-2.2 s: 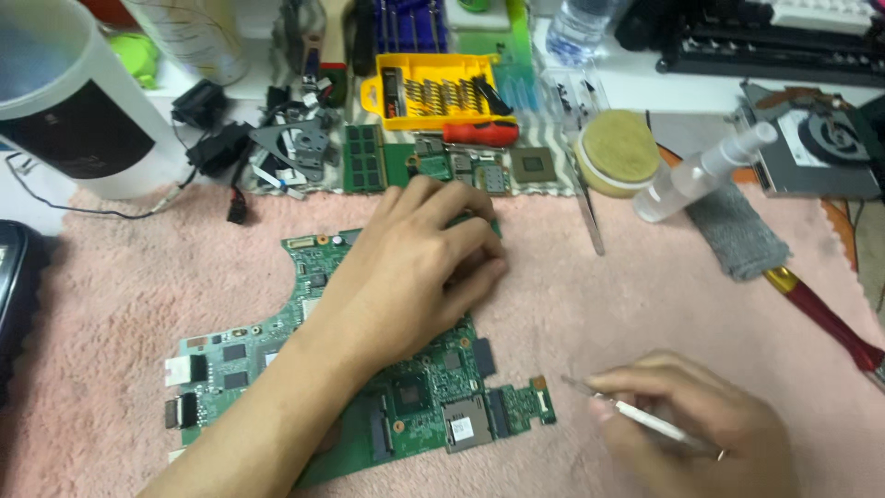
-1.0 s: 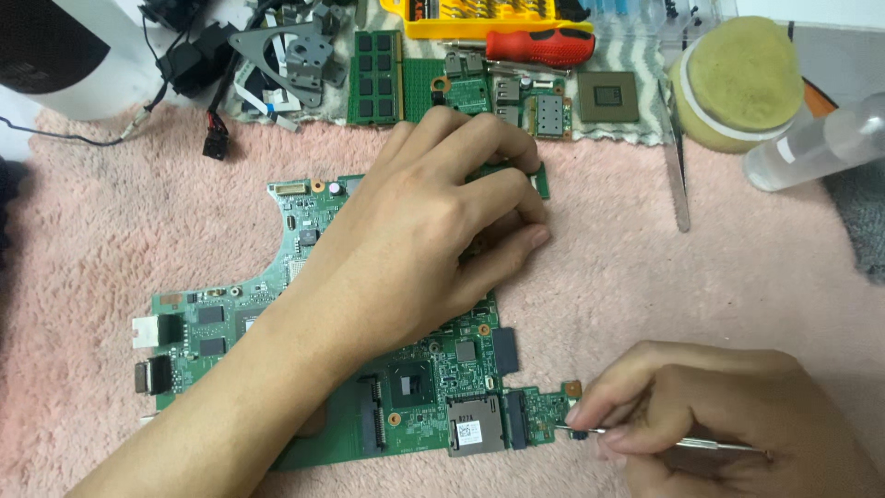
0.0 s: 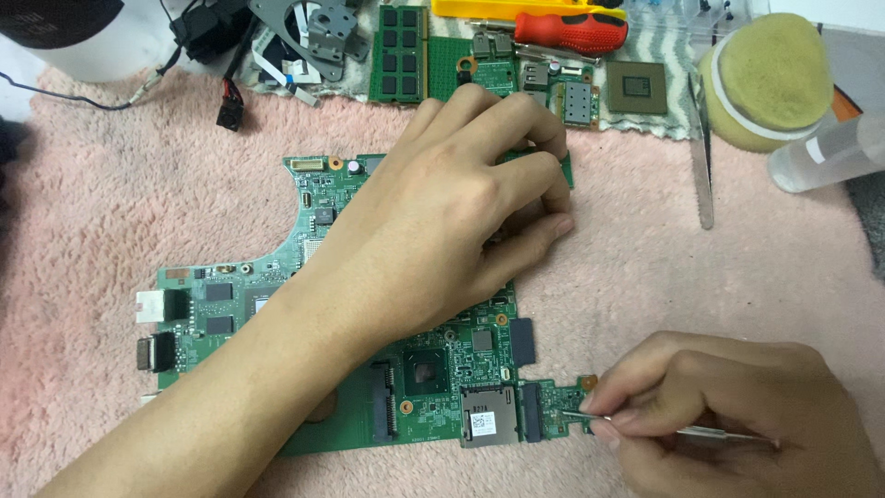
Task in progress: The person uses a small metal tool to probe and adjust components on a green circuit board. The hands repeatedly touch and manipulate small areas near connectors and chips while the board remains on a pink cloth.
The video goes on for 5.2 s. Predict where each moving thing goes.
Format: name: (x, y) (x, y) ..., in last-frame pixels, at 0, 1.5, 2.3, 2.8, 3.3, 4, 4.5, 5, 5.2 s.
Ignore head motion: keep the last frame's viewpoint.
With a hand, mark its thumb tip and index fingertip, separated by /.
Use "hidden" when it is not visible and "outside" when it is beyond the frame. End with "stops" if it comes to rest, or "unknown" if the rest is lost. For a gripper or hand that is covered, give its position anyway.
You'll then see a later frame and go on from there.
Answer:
small silver precision screwdriver: (675, 429) (673, 444) (665, 432) (673, 344) (632, 342) (603, 325) (590, 333) (584, 329) (583, 326)
left hand: (572, 222)/(546, 208) (575, 220)/(546, 210) (574, 222)/(555, 209) (580, 224)/(557, 209) (597, 223)/(585, 205) (593, 231)/(600, 207) (595, 215)/(592, 202) (594, 210)/(587, 198) (595, 210)/(584, 199)
right hand: (595, 417)/(636, 452) (603, 434)/(640, 466) (592, 427)/(619, 450) (641, 378)/(657, 312) (605, 364)/(610, 339) (567, 398)/(597, 240) (566, 384)/(577, 265) (549, 388)/(574, 260) (545, 384)/(575, 258)

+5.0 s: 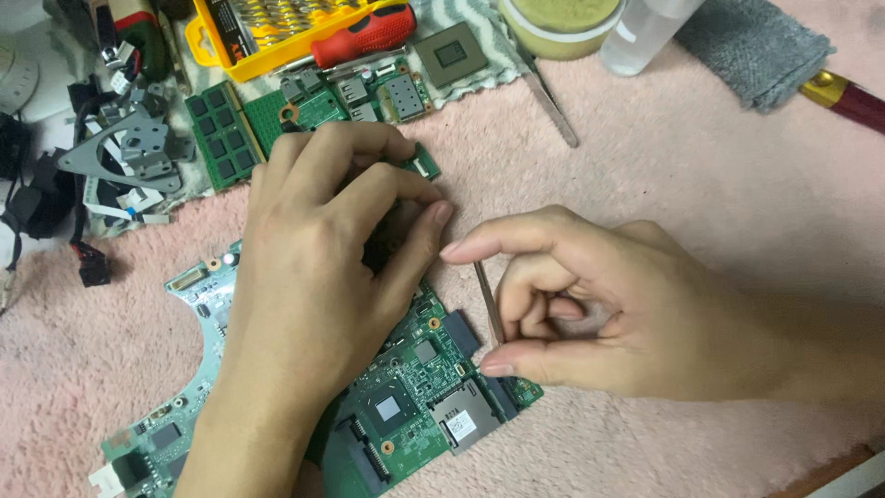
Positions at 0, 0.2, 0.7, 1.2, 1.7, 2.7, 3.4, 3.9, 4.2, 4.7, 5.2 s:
small silver precision screwdriver: (492, 310) (490, 308) (491, 305) (492, 308) (500, 286) (504, 296) (503, 290) (499, 289) stops
left hand: (444, 203)/(432, 196) (444, 203)/(429, 198) (445, 202)/(431, 197) (442, 202)/(428, 197) (440, 204)/(423, 197) (441, 205)/(424, 197) (435, 212)/(416, 207) stops
right hand: (491, 376)/(451, 255) (485, 375)/(449, 253) (482, 370)/(451, 247) (488, 373)/(452, 246) (488, 350)/(464, 228) (496, 349)/(473, 239) (496, 342)/(470, 227) (492, 342)/(469, 222) (496, 340)/(472, 224) (498, 338)/(467, 217) (492, 342)/(462, 219)

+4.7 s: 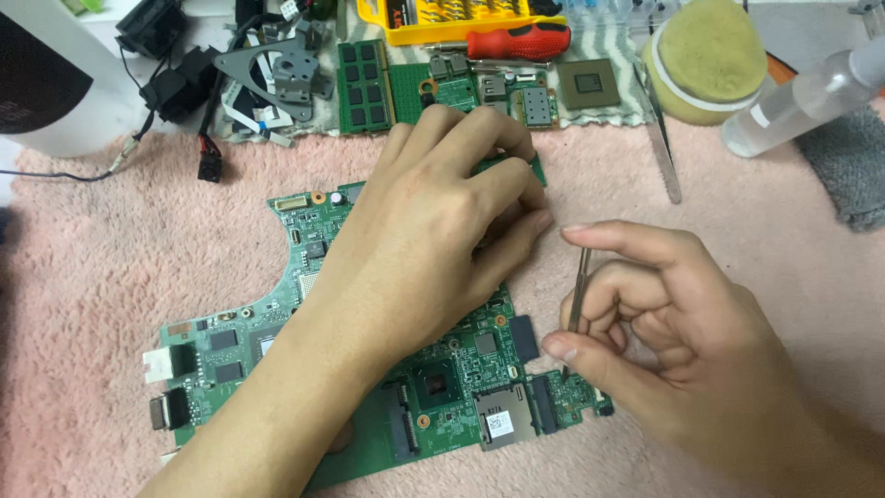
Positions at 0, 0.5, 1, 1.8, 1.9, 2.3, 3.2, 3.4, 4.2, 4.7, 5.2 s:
small silver precision screwdriver: (575, 307) (572, 308) (572, 309) (569, 315) (569, 313) (569, 313) (568, 307) (569, 304) (605, 368) (652, 390) (605, 407)
right hand: (558, 352)/(568, 231) (551, 355)/(564, 231) (555, 355)/(565, 231) (552, 366)/(551, 243) (551, 359)/(556, 240) (551, 364)/(550, 243) (548, 360)/(551, 236) (552, 353)/(557, 227) (571, 382)/(627, 346) (598, 416)/(605, 352) (595, 397)/(592, 392)

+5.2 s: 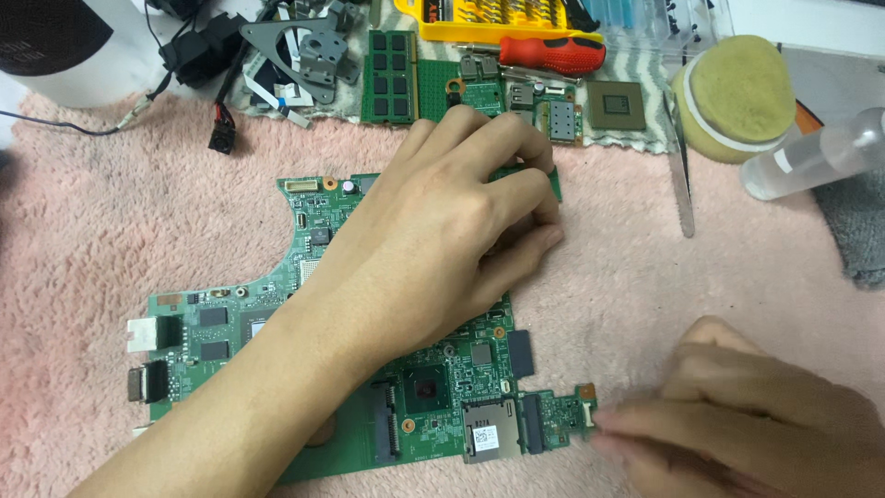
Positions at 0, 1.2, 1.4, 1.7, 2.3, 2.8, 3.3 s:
small silver precision screwdriver: (597, 434) (574, 417) stops
left hand: (563, 233)/(526, 225) (562, 230)/(532, 225) (561, 232)/(533, 223) (559, 231)/(531, 222) (563, 233)/(531, 222) (562, 230)/(536, 220) (565, 229)/(548, 221)
right hand: (588, 423)/(586, 418) (600, 410)/(585, 412) (589, 405)/(585, 417) (600, 411)/(585, 415) (622, 418)/(593, 401) (594, 393)/(590, 415) (592, 383)/(602, 424)

